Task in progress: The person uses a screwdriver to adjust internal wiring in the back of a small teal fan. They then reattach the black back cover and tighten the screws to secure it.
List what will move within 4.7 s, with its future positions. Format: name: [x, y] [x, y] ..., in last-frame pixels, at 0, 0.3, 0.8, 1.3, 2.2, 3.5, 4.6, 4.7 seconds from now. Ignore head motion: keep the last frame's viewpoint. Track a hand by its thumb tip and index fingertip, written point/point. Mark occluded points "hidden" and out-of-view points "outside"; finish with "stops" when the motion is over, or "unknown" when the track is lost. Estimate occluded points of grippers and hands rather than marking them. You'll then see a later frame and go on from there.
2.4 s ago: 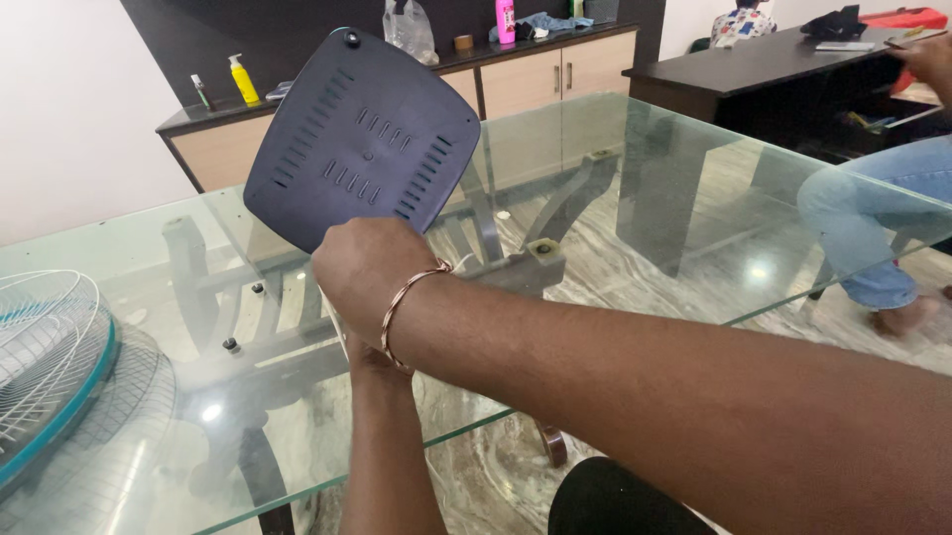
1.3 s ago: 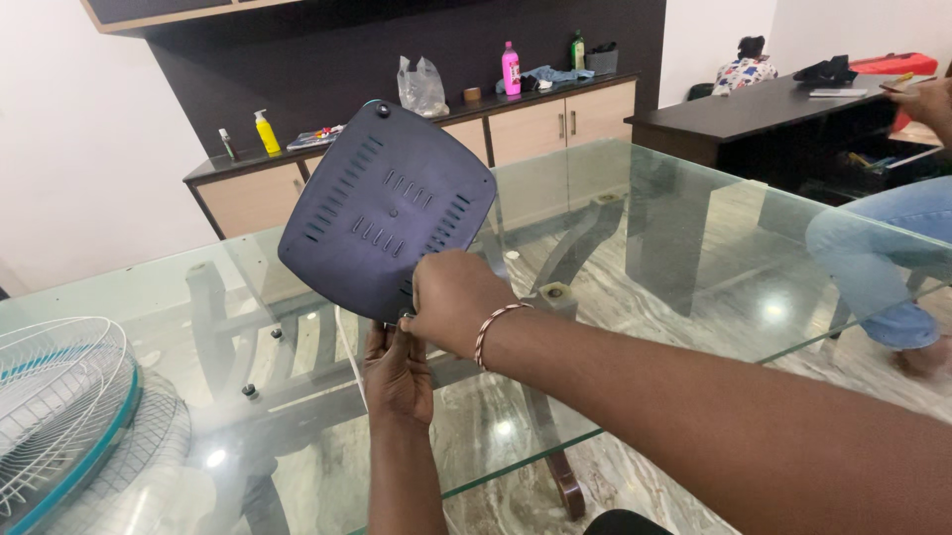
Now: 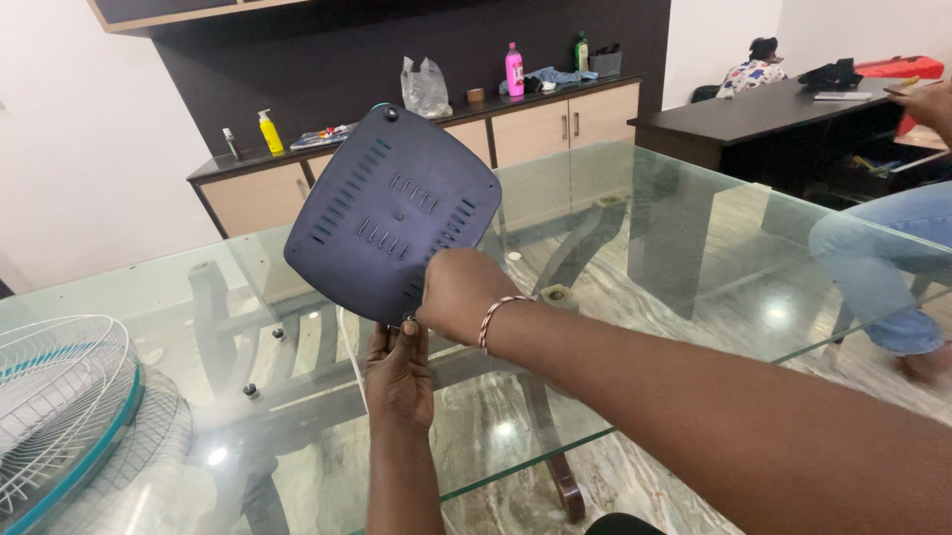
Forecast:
teal fan body with black base cover: [393, 214] [395, 215] [393, 216] [394, 217] [409, 221] [417, 221] [422, 228] [430, 237]
yellow-handled screwdriver: hidden hidden hidden [431, 321] hidden [451, 326] [477, 337] [473, 340]
left hand: [408, 325]/[391, 304] [409, 326]/[392, 304] [409, 328]/[394, 308] [411, 325]/[397, 307] [425, 329]/[412, 307] [429, 330]/[417, 309] [437, 336]/[422, 312] [444, 340]/[429, 317]
right hand: [422, 318]/[444, 319] [422, 323]/[446, 323] [432, 322]/[441, 326] [431, 325]/[435, 328] [445, 313]/[457, 308] [463, 331]/[465, 337] [476, 327]/[474, 337] [485, 336]/[486, 343]

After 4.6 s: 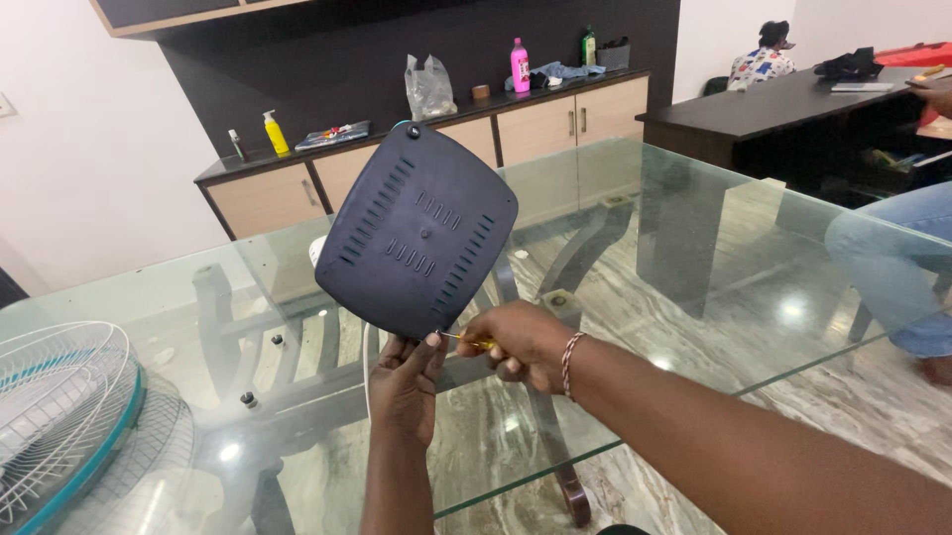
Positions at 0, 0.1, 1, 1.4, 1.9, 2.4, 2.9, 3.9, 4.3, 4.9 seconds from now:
teal fan body with black base cover: [418, 230] [427, 240] [441, 275] [440, 281] [441, 274] [439, 270] [436, 275] [443, 276] [440, 277] [452, 273]
yellow-handled screwdriver: [474, 342] [470, 345] [491, 353] [478, 365] [418, 350] [392, 377] [396, 372] [411, 358] [411, 360] [312, 426]
small black rubber foot with screw: [248, 398] [248, 398] [248, 398] [248, 398] [248, 398] hidden hidden hidden hidden [261, 415]
left hand: [434, 341]/[420, 316] [441, 345]/[427, 320] [460, 380]/[436, 375] [439, 390]/[419, 384] [290, 411]/[266, 396] [286, 437]/[249, 380] [257, 410]/[252, 394] [286, 434]/[292, 405] [277, 439]/[292, 413] [255, 424]/[251, 414]
right hand: [473, 332]/[471, 343] [482, 341]/[484, 348] [488, 364]/[491, 355] [479, 379]/[481, 367] [430, 363]/[426, 346] [412, 392]/[405, 371] [412, 385]/[408, 367] [422, 371]/[420, 357] [425, 374]/[422, 357] [308, 440]/[304, 417]

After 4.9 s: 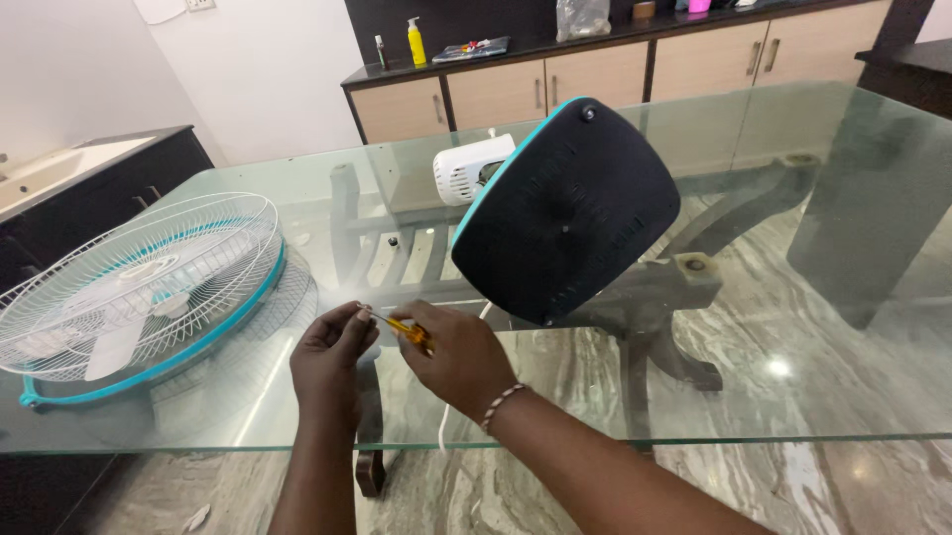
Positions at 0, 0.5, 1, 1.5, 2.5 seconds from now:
yellow-handled screwdriver: [405, 330] [409, 318] [419, 308] [417, 314] [415, 317]
small black rubber foot with screw: [364, 311] [389, 316] [390, 319] stops
left hand: [359, 317]/[357, 308] [383, 322]/[386, 314] [386, 327]/[381, 307] stops
right hand: [400, 341]/[399, 320] [388, 329]/[400, 311] [403, 319]/[407, 310] [399, 327]/[406, 321] [399, 328]/[404, 316]

